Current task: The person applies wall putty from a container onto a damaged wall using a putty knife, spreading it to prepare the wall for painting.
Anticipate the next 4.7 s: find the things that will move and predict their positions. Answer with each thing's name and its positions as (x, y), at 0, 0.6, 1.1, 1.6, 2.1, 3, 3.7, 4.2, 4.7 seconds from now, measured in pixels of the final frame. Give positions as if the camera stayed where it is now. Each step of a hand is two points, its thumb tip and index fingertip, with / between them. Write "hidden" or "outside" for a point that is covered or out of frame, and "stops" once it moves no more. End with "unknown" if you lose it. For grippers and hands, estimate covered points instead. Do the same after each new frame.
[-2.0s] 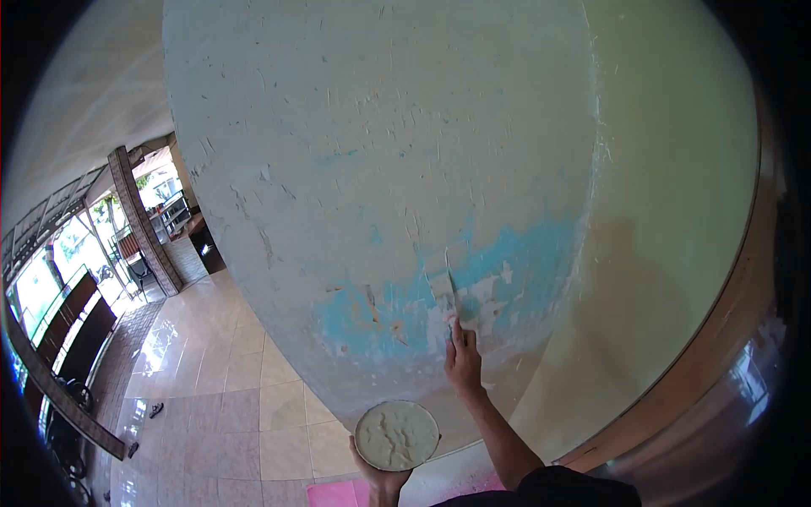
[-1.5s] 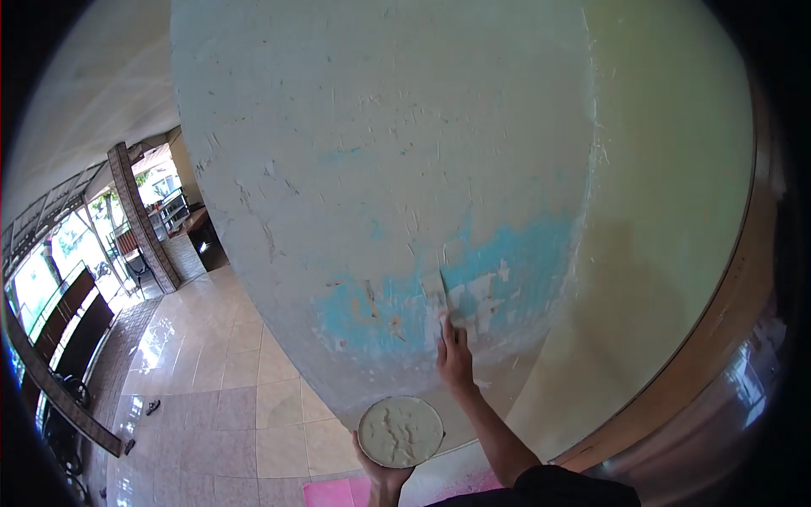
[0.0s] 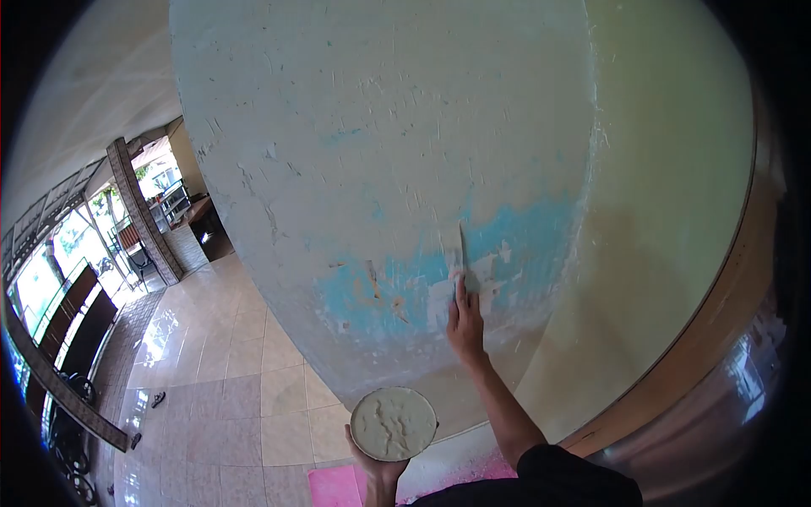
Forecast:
round container of wall putty: (393, 425) (402, 422) (404, 424) (401, 425) (398, 428) hidden (398, 425) (399, 425) (429, 410)
putty knife with dark handle: (457, 271) (469, 294) (459, 280) (450, 271) (441, 266) (449, 299) (437, 270) (465, 334) (496, 397)
right hand: (453, 306)/(463, 279) (464, 318)/(472, 293) (454, 313)/(462, 287) (446, 305)/(455, 279) (437, 302)/(447, 274) (439, 322)/(450, 298) (432, 301)/(441, 273) (456, 356)/(467, 331) (522, 392)/(513, 386)

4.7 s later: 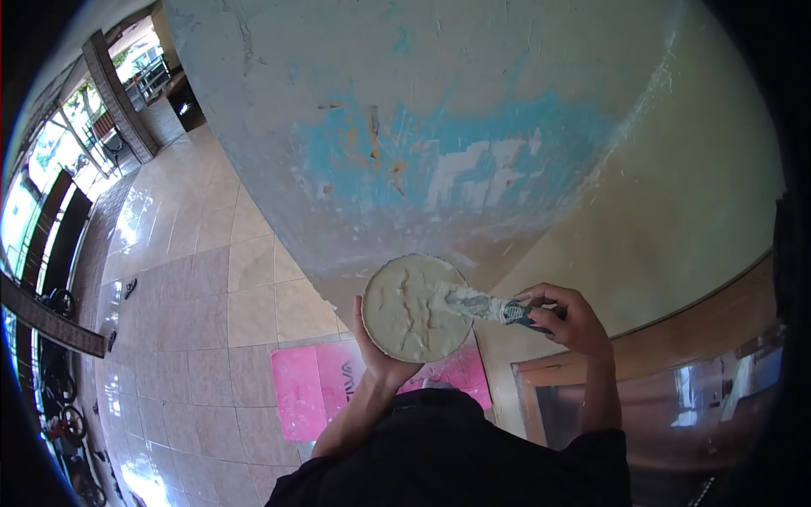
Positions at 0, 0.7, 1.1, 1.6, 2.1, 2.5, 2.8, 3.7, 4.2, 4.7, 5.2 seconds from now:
round container of wall putty: (418, 309) (413, 313) (411, 310) (416, 305) (422, 308) (417, 306) (408, 304) (423, 317) (401, 302) (401, 299) (390, 300)
putty knife with dark handle: (499, 309) (496, 313) (490, 313) (507, 291) (500, 291) (478, 289) (476, 296) (467, 281) (465, 297) (491, 281) (483, 295)
left hand: (354, 300)/(404, 278) (352, 306)/(403, 283) (350, 303)/(400, 281) (356, 295)/(405, 275) (367, 293)/(415, 276) (358, 298)/(407, 276) (348, 299)/(395, 275) (364, 301)/(413, 283) (339, 300)/(382, 275) (342, 294)/(387, 270) (331, 295)/(374, 272)
right hand: (531, 312)/(520, 301) (522, 311)/(515, 302) (515, 311)/(507, 303) (529, 296)/(528, 282) (518, 289)/(511, 277) (505, 297)/(499, 279) (500, 309)/(496, 289) (487, 280)/(478, 267) (497, 307)/(491, 299) (515, 299)/(516, 274) (494, 320)/(502, 292)

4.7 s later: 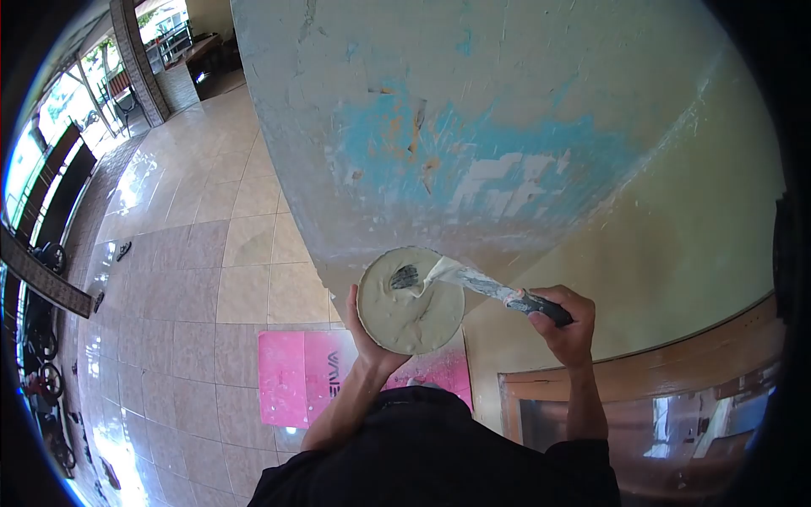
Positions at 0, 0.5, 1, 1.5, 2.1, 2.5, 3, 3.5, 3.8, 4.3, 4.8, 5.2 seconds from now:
round container of wall putty: (411, 300) (398, 300) (384, 307) (402, 301) (422, 294) (430, 289) (428, 289) (427, 289) (423, 290) (429, 293) (434, 295) (435, 298)
putty knife with dark handle: (507, 295) (498, 308) (457, 323) (469, 332) (496, 302) (573, 221) (560, 188) (552, 142) (544, 162) (559, 173) (554, 207) (580, 175)
left hand: (350, 288)/(399, 268) (338, 288)/(385, 269) (326, 289)/(374, 276) unknown
right hand: (527, 316)/(532, 292) (505, 335)/(518, 308) (479, 338)/(463, 343) (491, 342)/(468, 354) (524, 311)/(489, 316) (571, 251)/(558, 228) (543, 202)/(558, 184) (534, 163)/(559, 150) (526, 183)/(552, 168) (543, 189)/(564, 178) (538, 220)/(554, 211) (565, 195)/(588, 183)

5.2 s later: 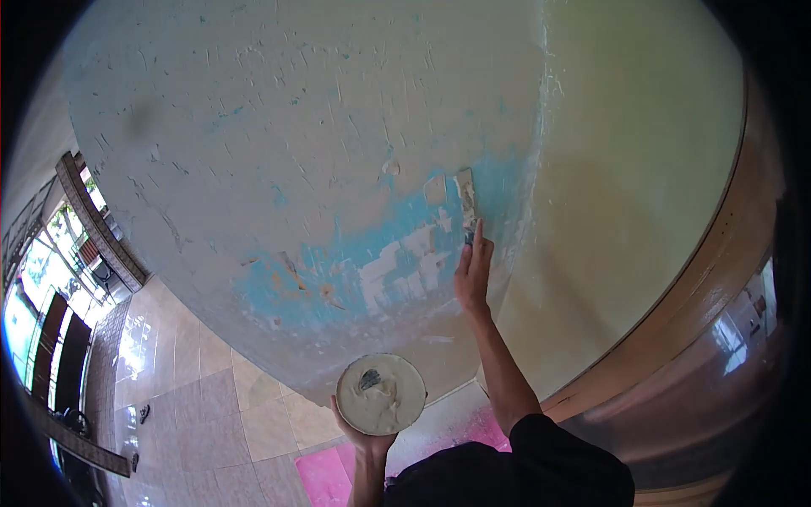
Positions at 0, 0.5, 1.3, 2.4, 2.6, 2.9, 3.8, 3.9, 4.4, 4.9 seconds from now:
putty knife with dark handle: (470, 219) (473, 259) (417, 265) (422, 287) (412, 255) (416, 291) (406, 226) (410, 244) (408, 252) (412, 255)
right hand: (466, 246)/(482, 222) (462, 282)/(479, 259) (410, 293)/(423, 267) (415, 309)/(425, 284) (409, 286)/(417, 259) (411, 311)/(420, 286) (406, 258)/(414, 227) (409, 272)/(416, 244) (409, 282)/(415, 254) (411, 281)/(418, 253)

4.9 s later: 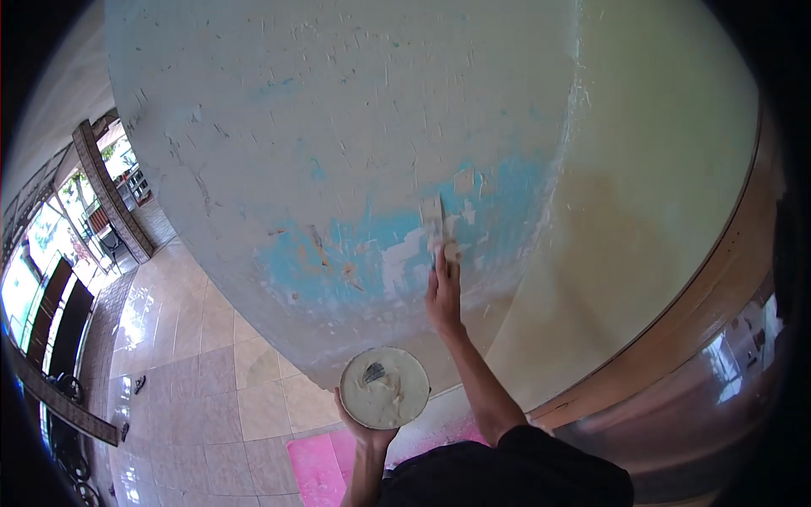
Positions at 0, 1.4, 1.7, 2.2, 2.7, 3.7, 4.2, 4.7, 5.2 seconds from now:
round container of wall putty: (384, 388) (389, 389) (389, 391) (389, 393) (395, 390) (432, 376) (426, 375) (421, 366) (424, 365)
putty knife with dark handle: (437, 243) (427, 218) (434, 225) (439, 245) (461, 250) (473, 221) (469, 212) (472, 214) (490, 211)
left hand: (335, 390)/(368, 366) (337, 390)/(372, 367) (339, 391)/(373, 369) (338, 394)/(373, 371) (345, 393)/(378, 370) (383, 386)/(412, 359) (378, 384)/(407, 357) (370, 372)/(401, 347) (373, 368)/(405, 345)
right hand: (433, 269)/(443, 241) (426, 256)/(435, 224) (426, 255)/(437, 224) (435, 271)/(445, 242) (457, 274)/(465, 248) (466, 251)/(476, 224) (463, 244)/(473, 216) (467, 246)/(475, 218) (485, 243)/(493, 218)

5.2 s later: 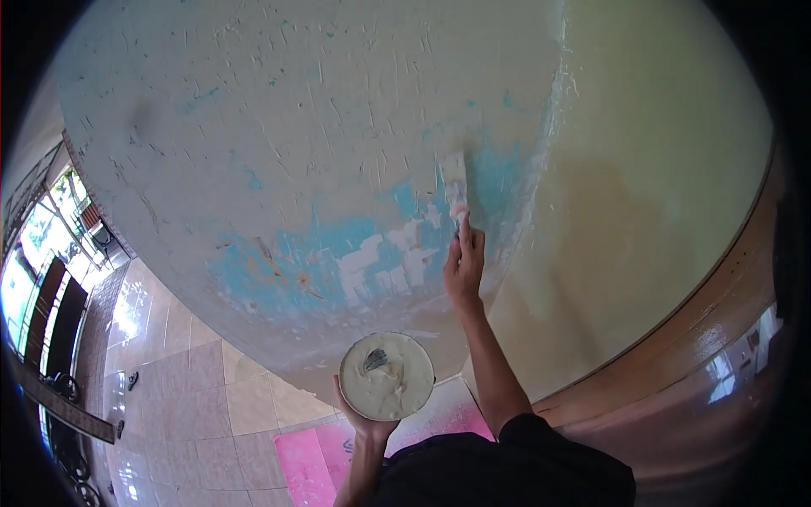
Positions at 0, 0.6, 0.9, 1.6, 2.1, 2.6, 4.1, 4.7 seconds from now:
round container of wall putty: (387, 376) (387, 378) (385, 379) (383, 384) (385, 387) (385, 386) (370, 390) (373, 390)
putty knife with dark handle: (460, 212) (449, 226) (456, 226) (461, 236) (456, 229) (450, 234) (420, 220) (412, 267)
left hand: (333, 379)/(367, 355) (335, 379)/(369, 356) (332, 382)/(367, 358) (331, 388)/(365, 364) (332, 389)/(365, 365) (330, 388)/(365, 365) (317, 394)/(350, 369) (321, 391)/(354, 367)
right hand: (455, 247)/(464, 220) (448, 257)/(455, 230) (449, 258)/(460, 231) (460, 263)/(468, 237) (455, 257)/(461, 232) (447, 264)/(453, 239) (415, 258)/(426, 230) (409, 292)/(415, 265)

